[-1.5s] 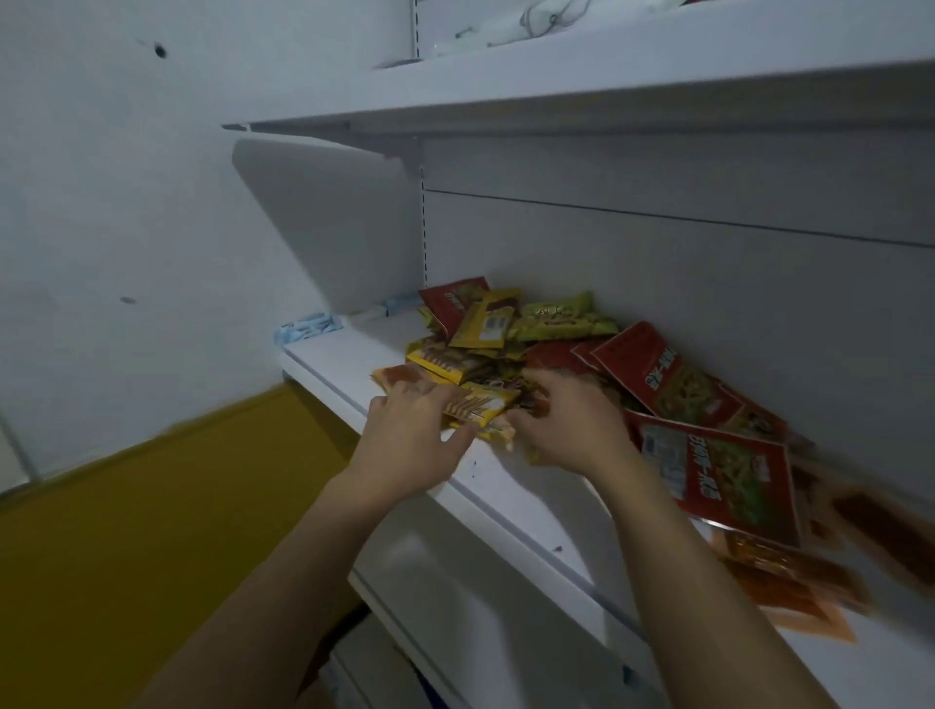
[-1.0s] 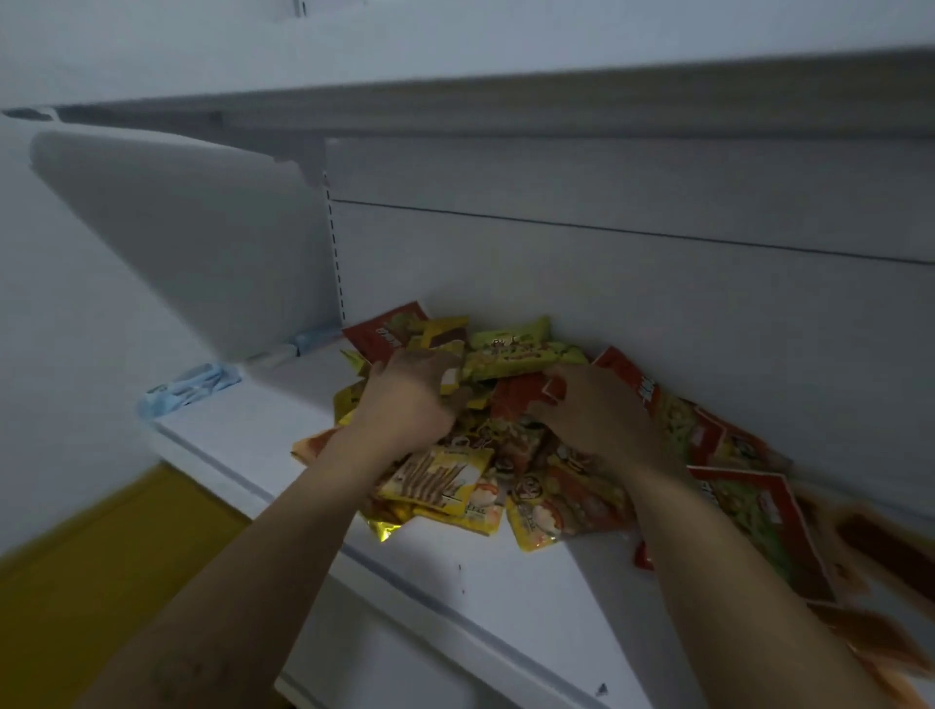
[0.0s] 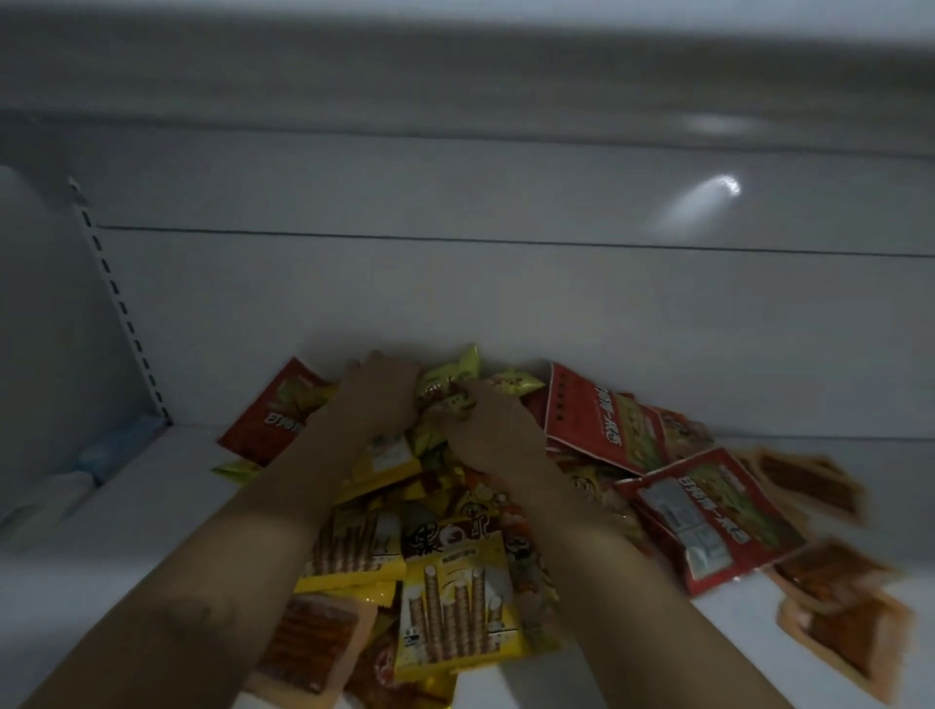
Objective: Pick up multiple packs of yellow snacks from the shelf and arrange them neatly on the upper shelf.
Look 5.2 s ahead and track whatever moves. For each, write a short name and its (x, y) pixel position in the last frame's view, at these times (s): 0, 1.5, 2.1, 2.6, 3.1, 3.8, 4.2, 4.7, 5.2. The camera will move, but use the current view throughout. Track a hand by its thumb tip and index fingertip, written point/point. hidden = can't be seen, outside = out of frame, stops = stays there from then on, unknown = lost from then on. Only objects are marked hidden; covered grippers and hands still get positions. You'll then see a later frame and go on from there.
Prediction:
long yellow snack pack: (449, 376) (600, 410) outside outside outside outside outside outside outside
long yellow snack pack: (446, 415) (650, 412) outside outside hidden outside outside outside outside
left hand: (408, 403)/(415, 378) (607, 403)/(578, 362) outside outside outside outside outside outside outside
right hand: (427, 409)/(455, 378) (654, 451)/(689, 401) outside outside unknown

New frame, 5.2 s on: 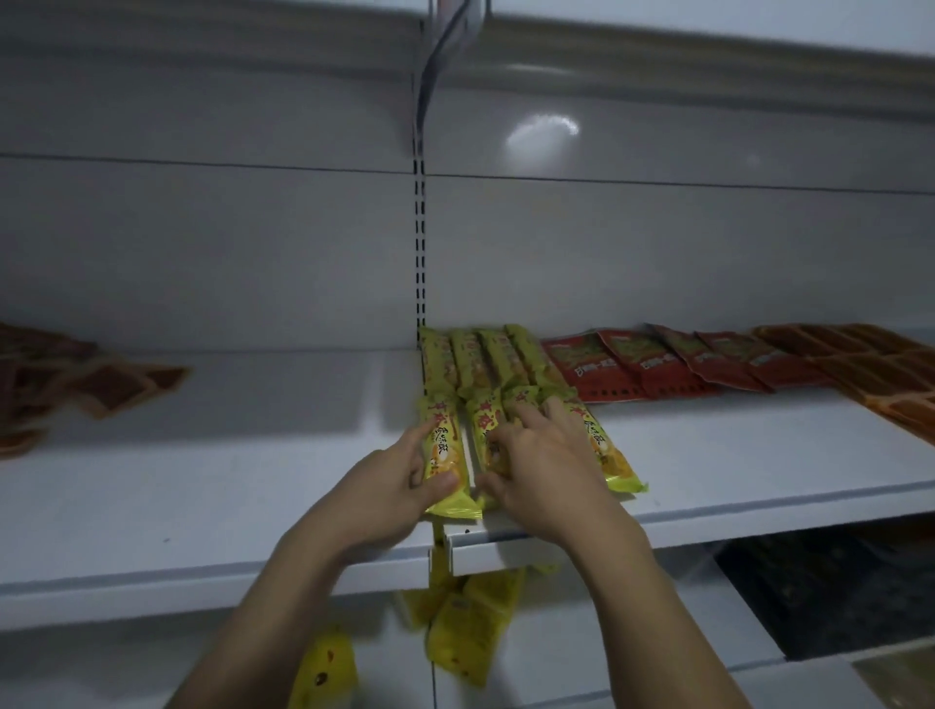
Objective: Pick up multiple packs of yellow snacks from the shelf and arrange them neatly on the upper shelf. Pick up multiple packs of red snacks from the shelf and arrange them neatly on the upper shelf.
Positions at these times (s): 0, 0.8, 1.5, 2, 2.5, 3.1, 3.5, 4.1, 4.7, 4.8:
long yellow snack pack: (446, 456) (463, 455) (468, 464) (412, 486) (334, 517) hidden hidden hidden hidden hidden
long yellow snack pack: (488, 436) (499, 433) (513, 451) (445, 468) (357, 489) hidden hidden hidden hidden hidden
left hand: (458, 469)/(441, 410) (468, 464)/(456, 409) (467, 464)/(446, 410) (337, 458)/(310, 394) outside outside outside outside outside outside
right hand: (467, 462)/(484, 428) (476, 459)/(472, 414) (483, 459)/(485, 405) (360, 444)/(381, 366) outside outside outside outside outside outside

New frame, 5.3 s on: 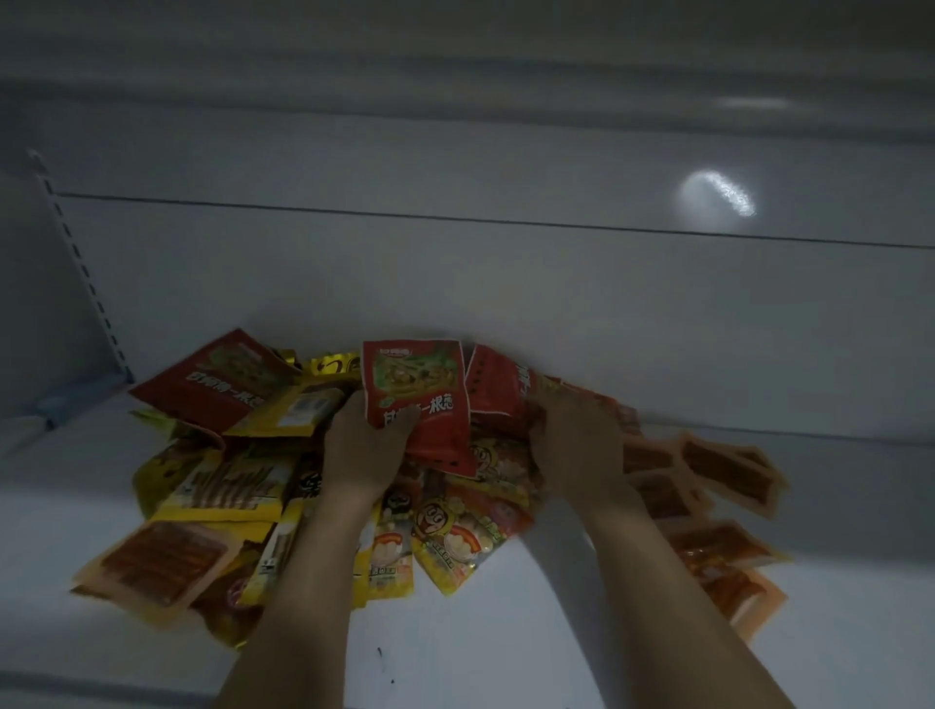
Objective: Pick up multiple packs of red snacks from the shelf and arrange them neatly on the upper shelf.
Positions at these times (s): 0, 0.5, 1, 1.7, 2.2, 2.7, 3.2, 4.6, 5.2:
red snack packet: (416, 399) (407, 388) (399, 370) (318, 366) (319, 369) (340, 372) (370, 359) outside hidden
red snack packet: (501, 389) (526, 382) (473, 399) (386, 361) (389, 364) (411, 372) (446, 364) outside outside
red snack packet: hidden hidden hidden (509, 394) (510, 394) (555, 376) (561, 355) hidden hidden
left hand: (412, 398)/(402, 386) (405, 396)/(395, 385) (425, 389)/(431, 379) (389, 392)/(358, 372) (387, 391)/(355, 375) (402, 399)/(374, 381) (436, 399)/(407, 370) outside unknown
right hand: (549, 427)/(536, 406) (580, 378)/(556, 386) (498, 394)/(509, 389) (515, 414)/(528, 413) (509, 418)/(498, 416) (537, 388)/(561, 378) (588, 362)/(589, 335) outside unknown

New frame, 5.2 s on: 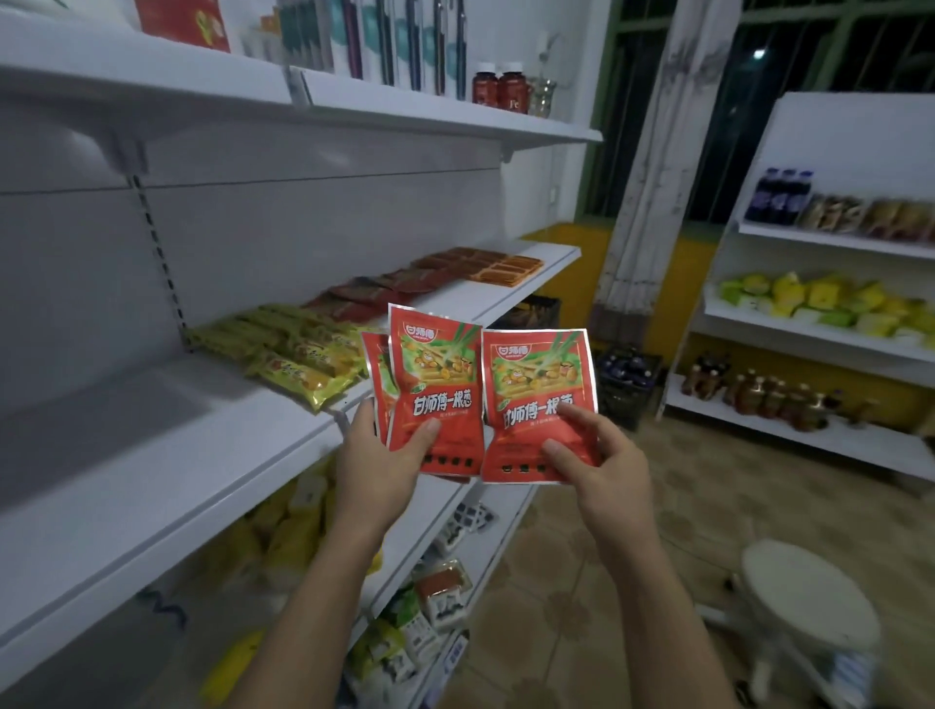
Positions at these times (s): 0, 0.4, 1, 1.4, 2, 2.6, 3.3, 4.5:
red snack packet: (378, 380) (456, 346) (457, 296) (431, 286) (417, 296) (419, 296) (421, 295) (397, 320)
red snack packet: (435, 390) (499, 345) (496, 287) (484, 266) (493, 258) (495, 257) (492, 254) (466, 274)
red snack packet: (538, 405) (570, 363) (545, 303) (511, 281) (482, 285) stops
left hand: (437, 416)/(413, 403) (502, 368)/(482, 359) (499, 305)/(484, 302) (481, 283)/(463, 283) (478, 276)/(459, 281) (478, 274)/(459, 280) (478, 272)/(463, 278) (426, 294)/(407, 297)
right hand: (546, 443)/(557, 406) (578, 386)/(586, 360) (555, 317)/(557, 298) (524, 293)/(523, 278) (496, 282)/(488, 275) (486, 293)/(472, 279) (480, 277)/(469, 265) (453, 307)/(439, 291)

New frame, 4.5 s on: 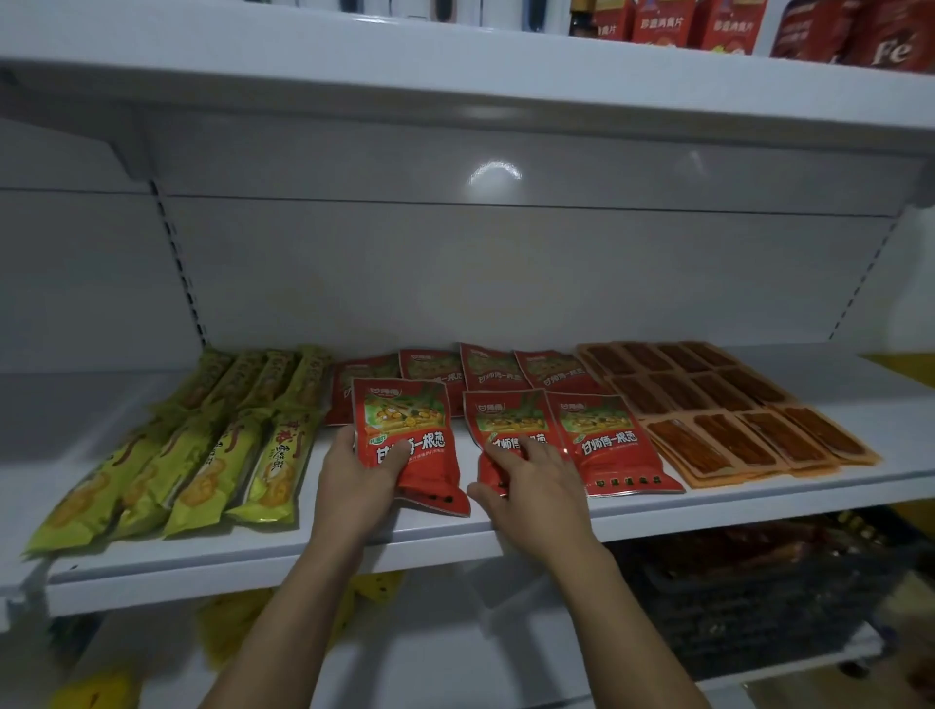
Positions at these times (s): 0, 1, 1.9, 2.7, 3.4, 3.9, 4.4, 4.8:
red snack packet: (408, 441) (433, 442) (430, 443) (416, 438) (416, 438) hidden hidden hidden
red snack packet: (513, 433) (518, 434) (533, 433) (527, 445) hidden hidden hidden hidden
left hand: (406, 437)/(382, 426) (459, 469)/(444, 432) (458, 462)/(453, 434) (381, 455)/(367, 408) outside outside outside outside
right hand: (470, 478)/(487, 431) (496, 467)/(496, 428) (507, 467)/(505, 433) (390, 445)/(401, 384) outside outside outside outside

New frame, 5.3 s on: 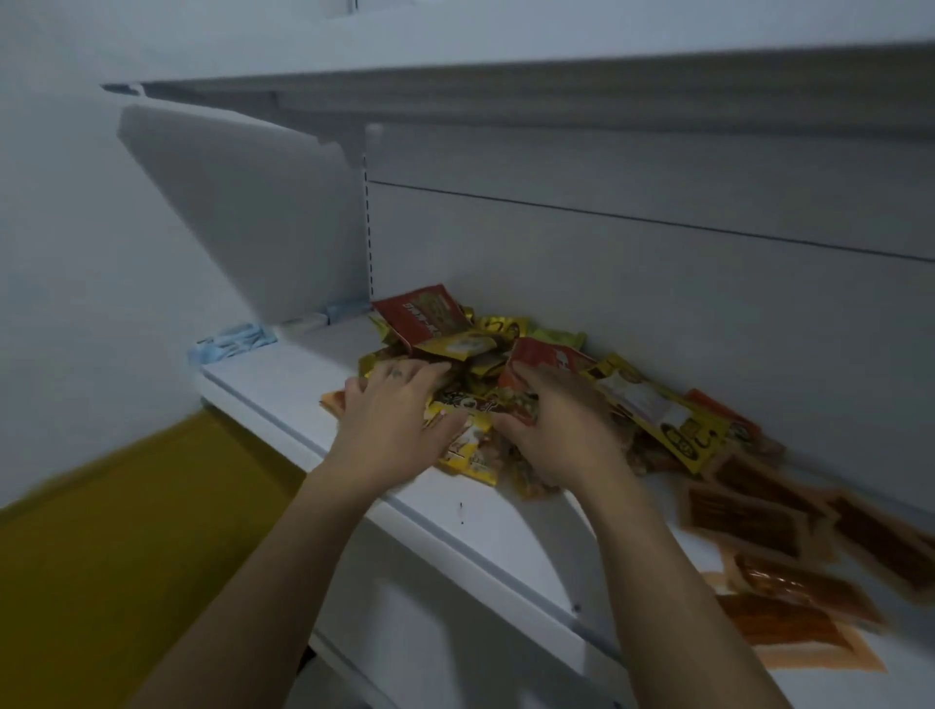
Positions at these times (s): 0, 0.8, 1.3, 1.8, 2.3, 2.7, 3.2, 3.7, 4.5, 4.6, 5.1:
red snack packet: (422, 314) (417, 314) (427, 302) (432, 295) (503, 368) (482, 384) (509, 430) (546, 400) outside outside hidden
red snack packet: (544, 361) (535, 353) (539, 359) (511, 312) (604, 303) (528, 336) (543, 379) (612, 402) outside outside hidden
left hand: (464, 402)/(447, 355) (401, 321)/(376, 345) (398, 316)/(392, 329) (408, 301)/(406, 294) (469, 362)/(473, 345) (486, 375)/(493, 338) (481, 349)/(525, 380) (579, 457)/(586, 415) outside outside unknown
right hand: (490, 411)/(515, 358) (495, 363)/(517, 334) (519, 366)/(522, 356) (545, 296)/(536, 275) (670, 256)/(671, 244) (548, 400)/(522, 381) (584, 454)/(561, 439) (696, 481)/(672, 444) outside unknown

